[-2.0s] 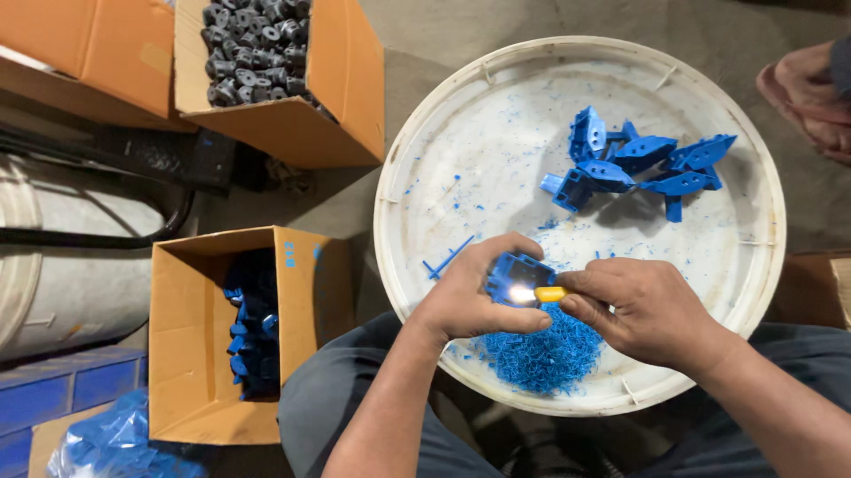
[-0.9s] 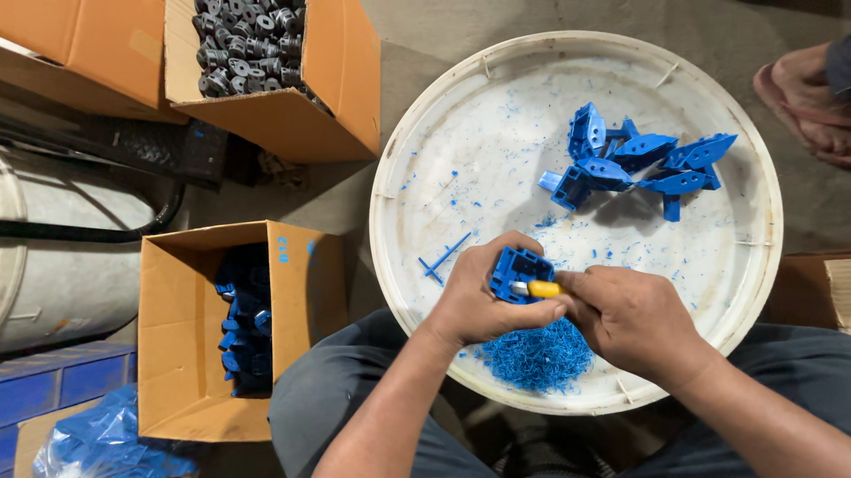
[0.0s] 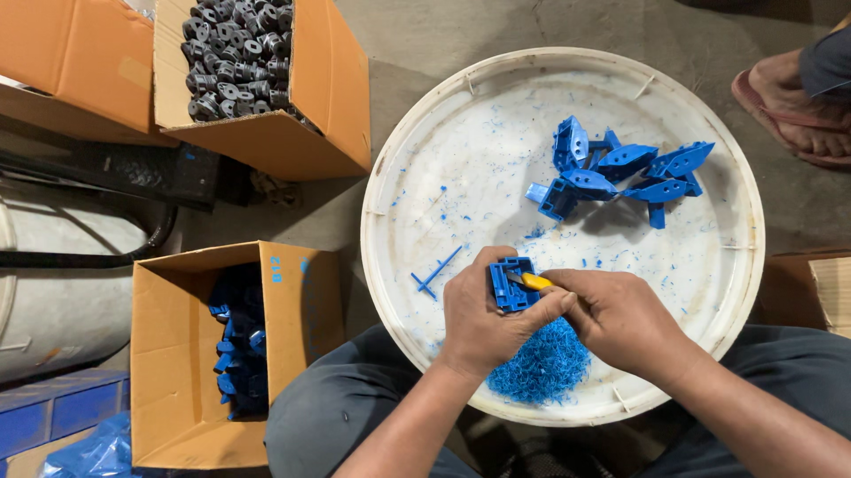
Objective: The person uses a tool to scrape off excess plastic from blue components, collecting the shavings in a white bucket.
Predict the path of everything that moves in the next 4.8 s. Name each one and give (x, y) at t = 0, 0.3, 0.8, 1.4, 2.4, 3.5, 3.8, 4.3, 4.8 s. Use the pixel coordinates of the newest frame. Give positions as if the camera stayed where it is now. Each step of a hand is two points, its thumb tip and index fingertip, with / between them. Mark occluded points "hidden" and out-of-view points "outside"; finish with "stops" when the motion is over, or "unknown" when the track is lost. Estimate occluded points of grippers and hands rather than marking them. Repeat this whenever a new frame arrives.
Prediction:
left hand: (567, 300)/(522, 270) (556, 304)/(518, 262) (548, 325)/(528, 268) (545, 322)/(524, 268) (545, 315)/(521, 269) (532, 313)/(518, 269) (532, 314)/(523, 271) (555, 306)/(515, 271) (562, 315)/(521, 272)
right hand: (550, 299)/(542, 277) (554, 283)/(549, 295) (555, 304)/(552, 291) (553, 302)/(554, 292) (550, 303)/(550, 290) (551, 298)/(558, 301) (546, 301)/(558, 304) (556, 302)/(538, 267) (549, 295)/(557, 312)

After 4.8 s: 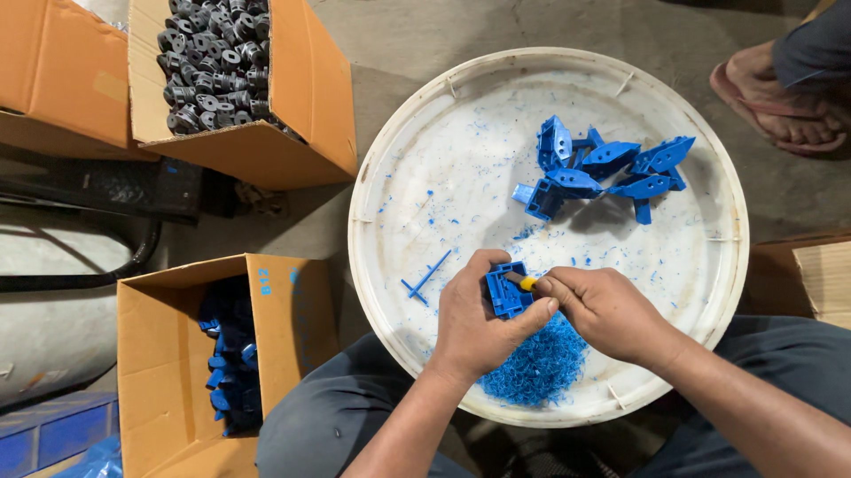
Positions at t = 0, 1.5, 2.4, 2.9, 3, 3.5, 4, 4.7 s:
blue plastic housing: (508, 289) (493, 275) (496, 284) (499, 287) (500, 288) (506, 297) stops
yellow utility knife: (528, 283) (534, 277) (525, 284) (527, 286) (528, 286) (526, 301) (529, 297) (525, 304)
left hand: (554, 306)/(511, 265) (540, 301)/(503, 256) (537, 308)/(509, 265) (540, 310)/(509, 265) (537, 312)/(511, 268) (525, 324)/(519, 272) (521, 324)/(515, 272) (520, 334)/(518, 282)
right hand: (541, 286)/(551, 302) (540, 286)/(534, 275) (536, 293)/(530, 278) (535, 298)/(528, 276) (538, 294)/(530, 276) (533, 309)/(530, 299) (541, 310)/(537, 289) (537, 321)/(540, 299)

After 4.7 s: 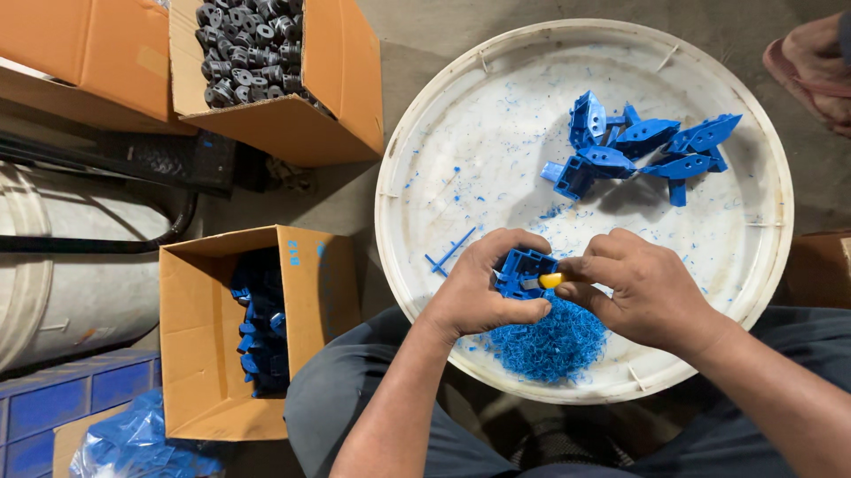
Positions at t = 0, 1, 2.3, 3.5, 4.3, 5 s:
blue plastic housing: (525, 275) (520, 271) (523, 285) (526, 258) (528, 262) (525, 253)
yellow utility knife: (549, 280) (544, 277) (548, 290) hidden hidden (574, 242)
left hand: (542, 310)/(542, 257) (559, 301)/(539, 256) (561, 320)/(536, 265) (569, 298)/(544, 239) (563, 308)/(545, 235) (549, 286)/(527, 232)
right hand: (561, 298)/(565, 275) (557, 293)/(555, 267) (561, 303)/(559, 286) (686, 163)/(686, 151) (771, 283)/(771, 249) (577, 260)/(558, 250)

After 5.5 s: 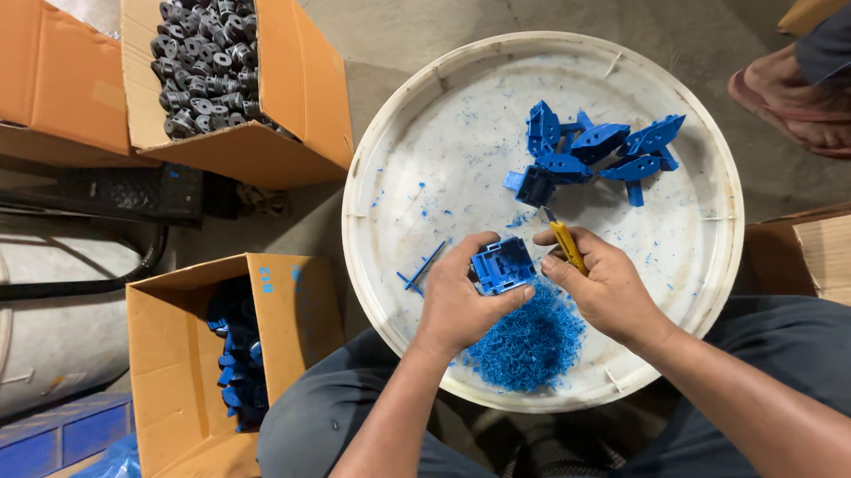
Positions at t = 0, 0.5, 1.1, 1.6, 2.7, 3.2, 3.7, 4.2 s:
blue plastic housing: (503, 267) (503, 268) (523, 269) (526, 272) hidden hidden hidden hidden
blue plastic housing: (531, 185) (531, 185) (531, 185) (531, 185) (531, 185) (531, 185) (530, 209) (515, 263)
yellow utility knife: (564, 242) (570, 237) (553, 241) (546, 238) (576, 203) (594, 166) (532, 187) (543, 225)
left hand: (531, 295)/(499, 244) (536, 292)/(500, 252) (543, 292)/(519, 262) (540, 295)/(524, 257) (505, 268)/(483, 241) (505, 277)/(483, 253) (520, 277)/(492, 241) (507, 254)/(512, 239)
right hand: (547, 264)/(540, 245) (553, 257)/(543, 242) (546, 262)/(532, 254) (552, 263)/(538, 261) (577, 224)/(573, 206) (584, 190)/(585, 144) (534, 204)/(545, 185) (547, 245)/(530, 237)

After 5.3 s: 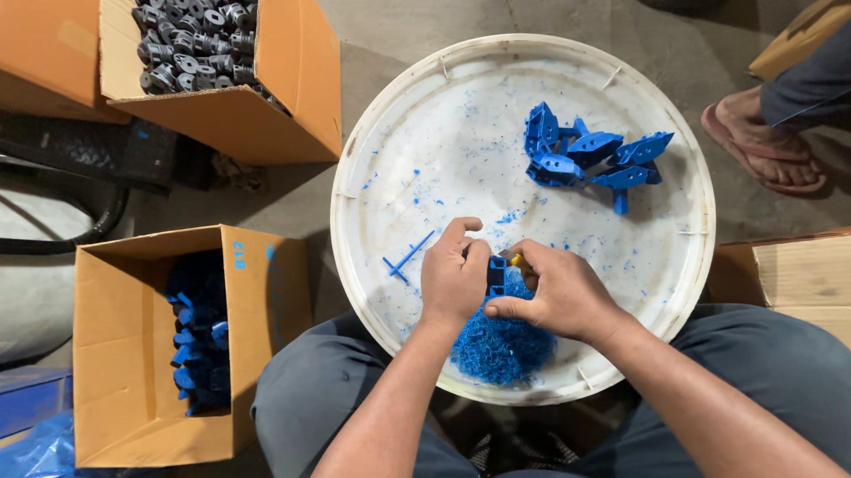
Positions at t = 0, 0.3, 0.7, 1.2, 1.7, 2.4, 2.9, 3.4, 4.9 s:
blue plastic housing: (493, 278) (495, 278) (495, 278) (492, 275) (490, 274) (487, 274) (486, 262) (490, 265) (494, 260)
yellow utility knife: (516, 260) (516, 264) (515, 274) (513, 288) (509, 282) (506, 289) (515, 273) (523, 251) (518, 262)
left hand: (479, 241)/(481, 227) (479, 243)/(483, 228) (479, 243)/(481, 227) (474, 242)/(479, 226) (474, 243)/(479, 227) (472, 242)/(478, 228) (469, 226)/(469, 220) (470, 227)/(485, 246) (474, 229)/(481, 255)
right hand: (486, 316)/(509, 263) (486, 320)/(522, 277) (483, 313)/(523, 284) (480, 308)/(518, 297) (478, 307)/(516, 294) (476, 306)/(517, 301) (492, 284)/(508, 283) (487, 283)/(518, 265) (486, 281)/(521, 267)

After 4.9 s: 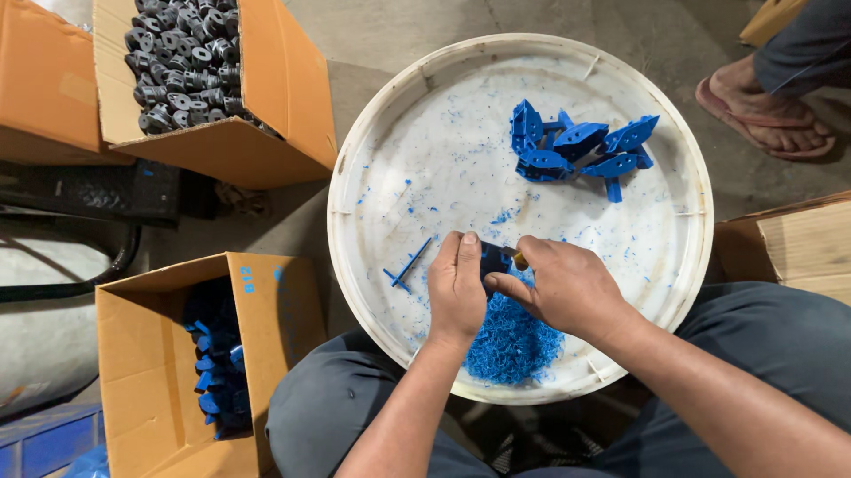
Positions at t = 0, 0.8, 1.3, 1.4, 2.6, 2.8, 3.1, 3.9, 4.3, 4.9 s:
left hand: (467, 236)/(480, 259) (472, 234)/(476, 255) (478, 262)/(474, 252) (478, 262)/(474, 252) (475, 258)/(472, 249) (472, 246)/(478, 247) (477, 241)/(486, 253) (467, 235)/(476, 256) (472, 240)/(477, 258) (475, 239)/(482, 258)
right hand: (489, 285)/(524, 264) (492, 286)/(527, 280) (486, 293)/(527, 289) (485, 292)/(526, 288) (485, 289)/(526, 288) (491, 288)/(525, 269) (494, 284)/(513, 259) (496, 296)/(521, 261) (483, 314)/(511, 270) (481, 326)/(516, 276)

